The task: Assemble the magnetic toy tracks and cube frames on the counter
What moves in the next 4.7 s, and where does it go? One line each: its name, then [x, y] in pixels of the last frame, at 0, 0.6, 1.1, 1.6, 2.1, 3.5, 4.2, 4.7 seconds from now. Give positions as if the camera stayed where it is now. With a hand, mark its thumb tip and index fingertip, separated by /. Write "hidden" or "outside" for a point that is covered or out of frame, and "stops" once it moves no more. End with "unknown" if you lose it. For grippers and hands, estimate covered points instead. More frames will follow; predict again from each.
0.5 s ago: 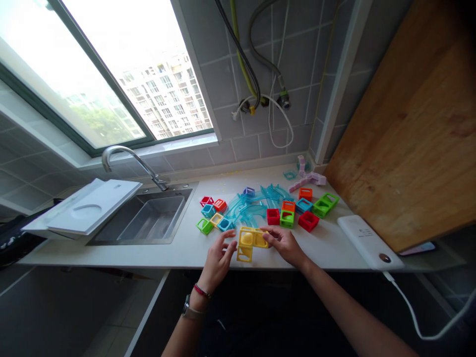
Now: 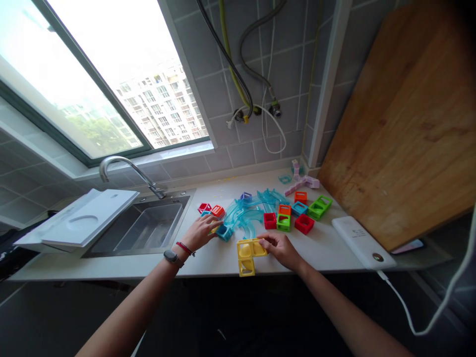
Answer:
yellow cube frame assembly: [250, 254] [249, 253] [249, 253] [249, 253] [253, 243] [254, 229] [249, 235] [255, 241]
yellow cube frame: [214, 227] [210, 218] [207, 215] [206, 218] [199, 213] [244, 231] hidden hidden
left hand: [218, 234]/[225, 224] [213, 226]/[219, 218] [208, 220]/[207, 207] [206, 221]/[208, 216] [205, 218]/[191, 206] [257, 241]/[253, 234] [249, 237]/[247, 229] [261, 255]/[251, 236]
right hand: [261, 242]/[256, 238] [260, 242]/[256, 238] [261, 242]/[256, 238] [260, 242]/[256, 240] [268, 232]/[261, 232] [269, 234]/[265, 226] [263, 245]/[261, 231] [263, 244]/[260, 231]

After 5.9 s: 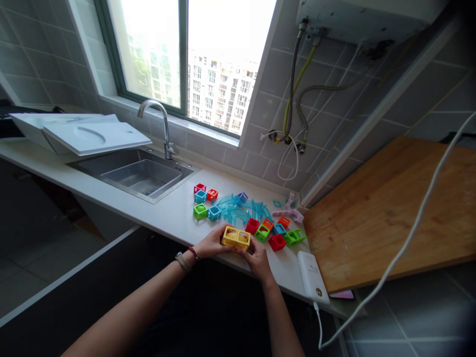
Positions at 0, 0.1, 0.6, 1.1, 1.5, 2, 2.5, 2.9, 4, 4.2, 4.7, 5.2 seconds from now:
yellow cube frame assembly: [237, 238] [236, 238] [228, 192] [233, 176] [240, 172] [242, 177] stops
green cube frame: [290, 239] [290, 239] [290, 239] [290, 239] [290, 239] [290, 239] [290, 239] [290, 239] [292, 237] [301, 238] [227, 251] [204, 276]
green cube frame: [299, 236] [299, 236] [299, 236] [299, 236] [299, 236] [299, 236] [299, 236] [299, 236] [300, 233] [301, 229] [236, 239] [225, 275]
left hand: [235, 252]/[236, 232] [235, 251]/[236, 231] [230, 184]/[226, 184] [236, 168]/[233, 165] [239, 168]/[239, 165] [242, 179]/[241, 171] [244, 179]/[242, 170] [241, 180]/[240, 169] [215, 229]/[220, 229] [216, 229]/[219, 230] [225, 261]/[233, 246] [202, 282]/[206, 270]
right hand: [238, 250]/[242, 234] [237, 251]/[243, 232] [244, 245]/[242, 237] [241, 247]/[238, 241] [239, 247]/[237, 240] [240, 246]/[237, 241] [239, 247]/[237, 241] [241, 244]/[240, 238] [295, 235]/[295, 236] [301, 241]/[302, 242] [228, 256]/[226, 254] [239, 272]/[227, 266]

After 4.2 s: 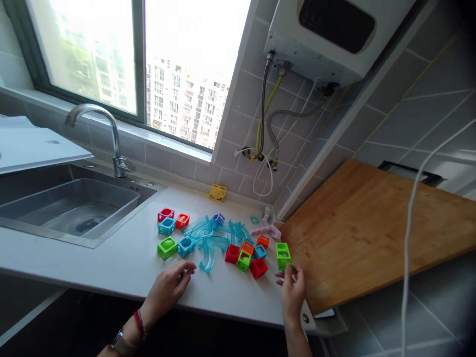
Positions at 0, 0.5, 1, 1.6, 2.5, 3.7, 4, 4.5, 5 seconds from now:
green cube frame: [284, 261] [208, 302] outside [186, 344] [193, 344] [193, 350] [192, 347] [186, 344] [220, 279]
green cube frame: [283, 250] [218, 281] [208, 346] [224, 333] [226, 333] [218, 345] [216, 345] [211, 341] [234, 282]
left hand: [191, 272]/[196, 271] [206, 321]/[215, 295] outside/[181, 354] outside/[187, 334] [207, 354]/[200, 326] outside/[204, 327] [208, 354]/[202, 328] [203, 338]/[202, 327] [177, 300]/[177, 286]
right hand: [286, 267]/[287, 267] [210, 313]/[207, 310] [228, 340]/[210, 331] [244, 341]/[232, 314] [237, 324]/[225, 323] [233, 334]/[218, 329] [230, 336]/[214, 330] outside/[219, 322] [233, 294]/[239, 272]

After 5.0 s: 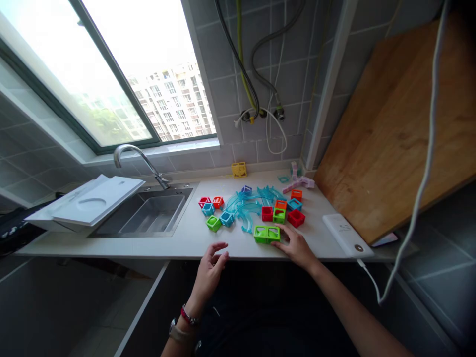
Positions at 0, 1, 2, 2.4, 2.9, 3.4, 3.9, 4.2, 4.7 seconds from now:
green cube frame: [274, 234] [272, 235] [272, 234] [272, 234] [272, 233] [269, 232] [267, 230] [271, 227] [269, 224]
green cube frame: [213, 223] [202, 227] [243, 250] [255, 244] [257, 242] [257, 245] [257, 242] [261, 238] [260, 236]
left hand: [226, 252]/[225, 245] [204, 231]/[202, 222] [242, 255]/[241, 236] [253, 251]/[253, 230] [255, 249]/[260, 232] [258, 254]/[258, 235] [266, 250]/[267, 233] [270, 242]/[272, 228] [272, 239]/[271, 224]
right hand: [273, 242]/[274, 225] [274, 244]/[273, 225] [275, 242]/[274, 224] [275, 242]/[273, 223] [275, 242]/[273, 223] [280, 231]/[279, 221] [277, 227]/[280, 221] [279, 226]/[284, 222] [283, 227]/[287, 230]

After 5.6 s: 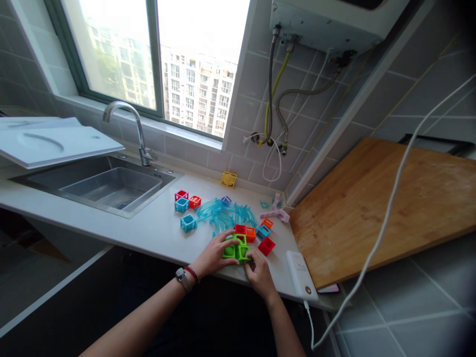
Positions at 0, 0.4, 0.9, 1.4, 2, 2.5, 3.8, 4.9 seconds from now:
green cube frame: [231, 241] [231, 242] [230, 244] [229, 243] [229, 243] [229, 245] [247, 236] [253, 242]
green cube frame: [241, 241] [241, 241] [241, 244] [240, 243] [241, 243] [240, 244] [259, 240] [265, 247]
green cube frame: [229, 252] [230, 253] [230, 255] [230, 255] [230, 254] [229, 256] [238, 252] [244, 253]
green cube frame: [243, 253] [242, 253] [243, 256] [246, 257] [242, 255] [241, 256] [252, 255] [257, 256]
left hand: [239, 264]/[242, 245] [238, 264]/[239, 236] [237, 267]/[241, 243] [238, 269]/[240, 248] [238, 269]/[241, 247] [235, 267]/[240, 241] [235, 256]/[231, 224] [238, 250]/[244, 237]
right hand: [247, 263]/[245, 263] [244, 263]/[246, 251] [244, 264]/[244, 254] [252, 262]/[249, 263] [245, 265]/[246, 260] [256, 252]/[251, 242] [251, 251]/[254, 234] [259, 248]/[256, 242]

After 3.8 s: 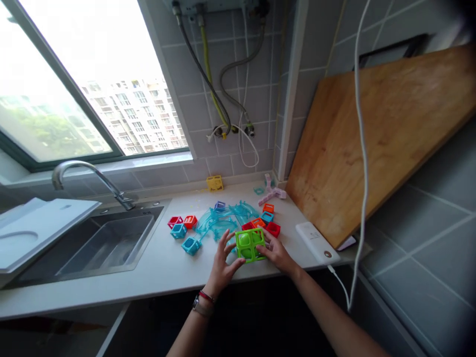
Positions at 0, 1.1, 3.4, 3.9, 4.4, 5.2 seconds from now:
green cube frame: [244, 239] [251, 242] [233, 181] [232, 175] stops
green cube frame: [257, 237] [265, 241] [240, 181] [239, 176] stops
green cube frame: [246, 254] [253, 252] hidden hidden [232, 183] [232, 183]
green cube frame: [259, 252] [265, 251] [241, 186] [239, 182] stops
left hand: [245, 260]/[229, 231] [247, 251]/[247, 236] [235, 183]/[238, 180] [234, 180]/[237, 176] [250, 204]/[251, 205] [242, 268]/[245, 268]
right hand: [258, 247]/[256, 227] [265, 240]/[261, 234] unknown

